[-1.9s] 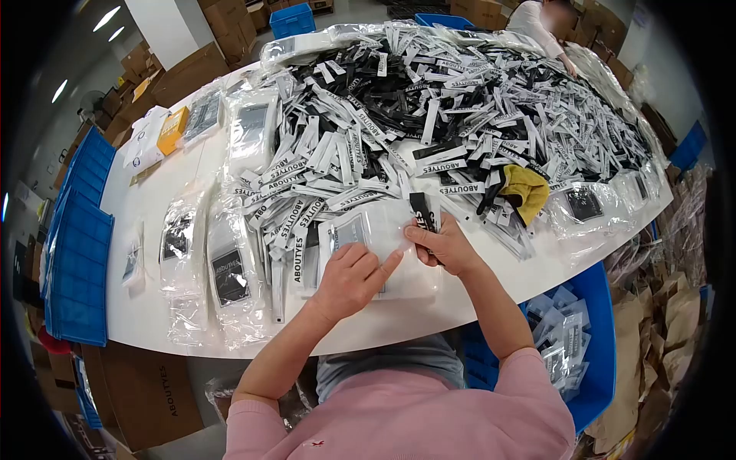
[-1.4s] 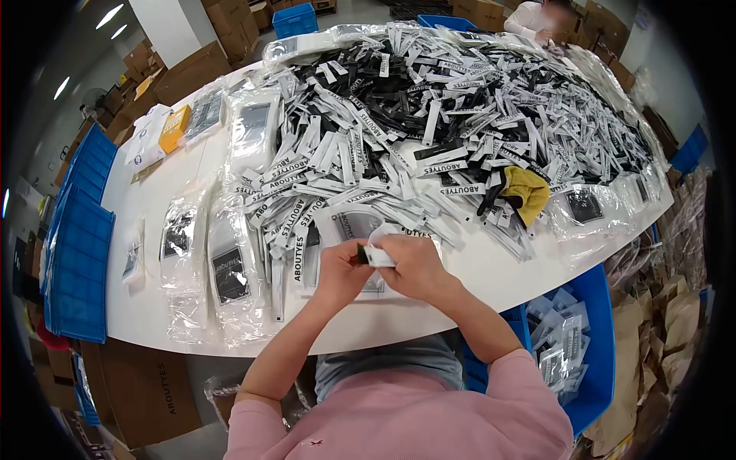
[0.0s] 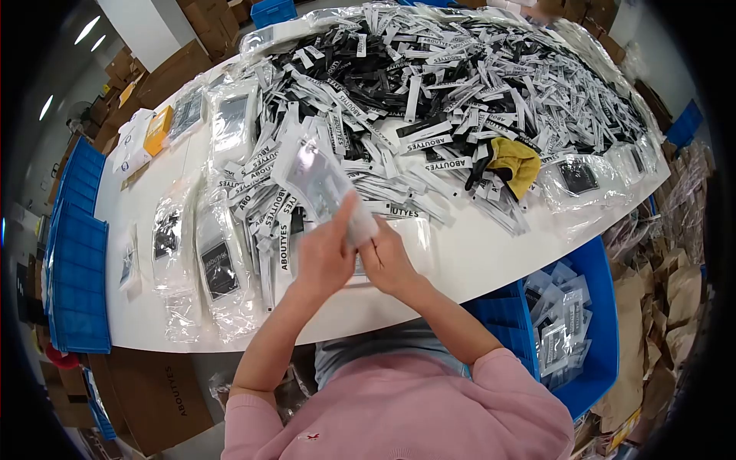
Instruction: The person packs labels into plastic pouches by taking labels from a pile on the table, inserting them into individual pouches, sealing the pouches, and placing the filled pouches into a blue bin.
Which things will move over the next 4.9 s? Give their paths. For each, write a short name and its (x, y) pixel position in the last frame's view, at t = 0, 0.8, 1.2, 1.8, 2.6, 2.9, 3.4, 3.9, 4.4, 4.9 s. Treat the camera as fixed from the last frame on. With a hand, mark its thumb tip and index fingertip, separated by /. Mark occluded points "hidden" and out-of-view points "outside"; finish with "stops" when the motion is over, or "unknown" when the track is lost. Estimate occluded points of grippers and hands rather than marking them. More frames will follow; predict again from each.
clear plastic pouch with gray print: (322, 186) (322, 259) (331, 299) (368, 302) hidden hidden hidden hidden hidden hidden
bunch of black and white labels: (325, 193) (310, 271) (335, 308) (366, 305) hidden hidden hidden hidden hidden hidden
left hand: (345, 242)/(351, 194) (322, 240)/(332, 221) (341, 254)/(330, 263) (355, 263)/(330, 263) (307, 169)/(289, 141) (307, 173)/(289, 141) (330, 187)/(315, 162) (283, 216)/(278, 195) (360, 302)/(361, 279) (358, 301)/(361, 286)
right hand: (356, 237)/(353, 230) (361, 244)/(350, 242) (353, 262)/(366, 264) (389, 260)/(391, 258) (478, 127)/(485, 105) (408, 78)/(442, 73) (319, 117)/(326, 93) (367, 173)/(337, 157) (382, 194)/(371, 169) (330, 238)/(323, 217)

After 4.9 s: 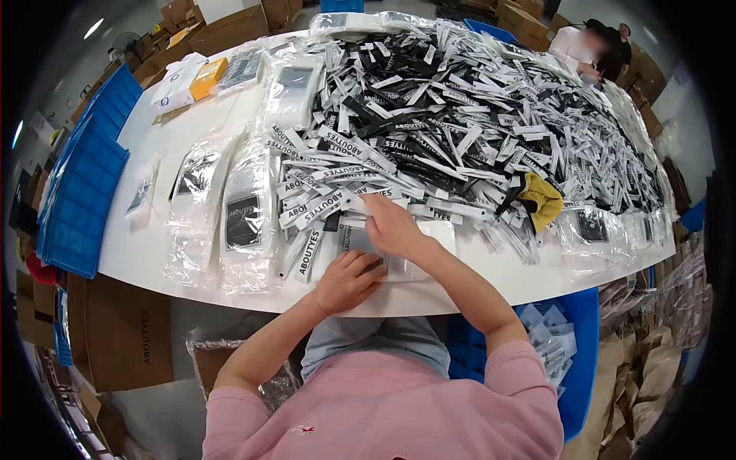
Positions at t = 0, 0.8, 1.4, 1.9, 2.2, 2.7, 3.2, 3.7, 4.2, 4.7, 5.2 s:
clear plastic pouch with gray print: (389, 250) (387, 240) (394, 241) (385, 206) (418, 199) (397, 151) (375, 169) (367, 222) (359, 278) (392, 284) hidden
bunch of black and white labels: hidden (470, 174) (457, 237) (414, 235) (410, 241) (407, 166) (375, 177) (349, 226) (361, 285) (393, 291) hidden
left hand: (377, 286)/(385, 271) (365, 241)/(365, 239) (406, 268)/(428, 250) (401, 242)/(408, 231) (389, 222)/(405, 200) (390, 214)/(425, 181) (385, 221)/(408, 175) (377, 201)/(395, 178) (395, 232)/(380, 236) (401, 260)/(389, 255) (410, 266)/(419, 238)
right hand: (367, 219)/(365, 198) (454, 171)/(459, 177) (439, 239)/(437, 254) (408, 243)/(411, 227) (402, 245)/(410, 231) (410, 208)/(400, 203) (396, 221)/(391, 222) (400, 218)/(390, 214) (397, 243)/(400, 244) (418, 262)/(422, 260) (506, 218)/(507, 206)

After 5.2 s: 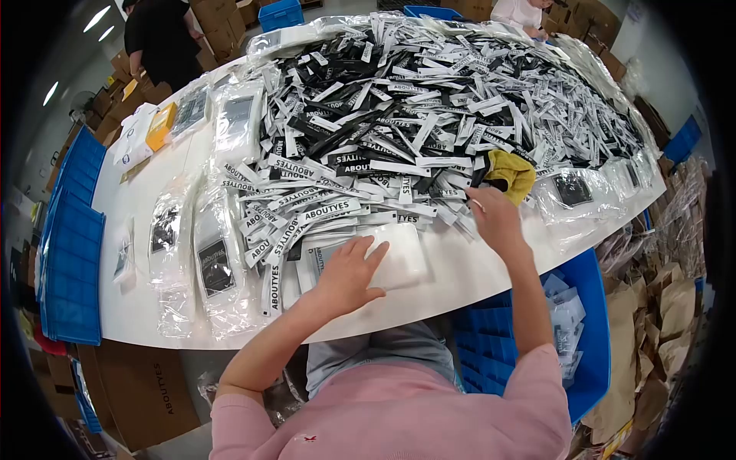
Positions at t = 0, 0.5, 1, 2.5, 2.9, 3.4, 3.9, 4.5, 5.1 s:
clear plastic pouch with gray print: (370, 260) (370, 260) (365, 259) (343, 220) (301, 181) (320, 198) (323, 245) (321, 297) (434, 310)
bunch of black and white labels: hidden hidden (437, 156) (376, 264) (386, 228) (335, 209) (333, 253) (331, 305) (442, 313)
left hand: (381, 278)/(383, 249) (363, 299)/(365, 269) (356, 279)/(359, 259) (357, 241)/(363, 225) (329, 221)/(351, 179) (345, 241)/(354, 200) (336, 237)/(349, 172) (351, 250)/(335, 259) (336, 274)/(324, 275)
right hand: (473, 206)/(472, 193) (451, 160)/(459, 157) (431, 163)/(442, 157) (374, 271)/(370, 258) (363, 235)/(376, 216) (348, 234)/(346, 229) (362, 248)/(351, 242) (360, 261)/(360, 259) (470, 279)/(467, 273)

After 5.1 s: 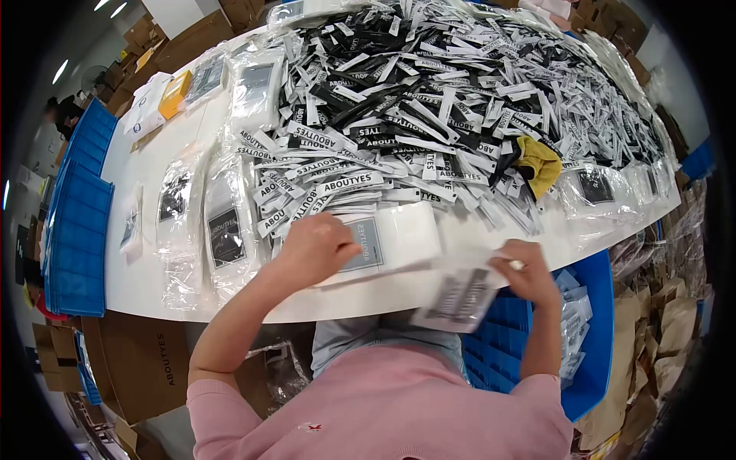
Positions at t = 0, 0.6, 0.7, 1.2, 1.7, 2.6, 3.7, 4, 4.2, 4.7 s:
clear plastic pouch with gray print: (385, 239) (385, 239) (385, 239) (385, 239) (373, 230) (370, 189) (333, 176) (336, 177) (328, 186) (344, 229)
bunch of black and white labels: hidden hidden hidden (386, 153) (449, 222) (394, 241) (346, 194) (344, 187) (335, 200) (344, 245)
left hand: (356, 250)/(343, 250) (375, 272)/(383, 240) (373, 277)/(379, 247) (364, 263)/(372, 242) (357, 236)/(362, 228) (389, 240)/(389, 226) (367, 225)/(376, 179) (375, 234)/(389, 183) (386, 239)/(390, 190) (354, 198)/(371, 144)
right hand: (493, 265)/(491, 260) (424, 181)/(420, 173) (426, 181)/(425, 174) (389, 157)/(393, 149) (433, 220)/(435, 223) (394, 246)/(391, 232) (378, 213)/(369, 202) (382, 216)/(379, 207) (378, 218)/(376, 218) (380, 220)/(372, 205)

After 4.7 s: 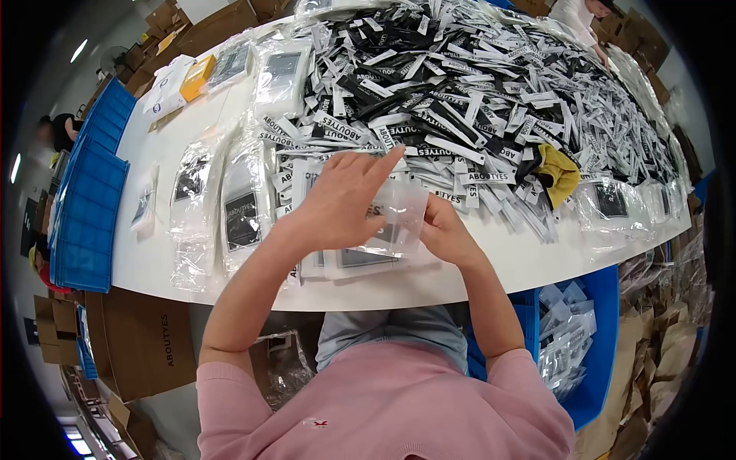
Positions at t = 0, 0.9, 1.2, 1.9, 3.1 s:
clear plastic pouch with gray print: (370, 219) (363, 258) (357, 260) (392, 285) hidden
bunch of black and white labels: (366, 236) (352, 267) (350, 266) (391, 287) hidden
clear plastic pouch with gray print: (385, 261) (385, 261) (385, 261) (385, 261) (398, 230)
left hand: (380, 189)/(403, 136) (383, 236)/(375, 234) (377, 228)/(365, 234) (404, 246)/(396, 242) (382, 247)/(377, 241)
right hand: (403, 214)/(396, 199) (390, 242)/(384, 240) (404, 234)/(401, 241) (418, 251)/(423, 252) (422, 145)/(429, 141)

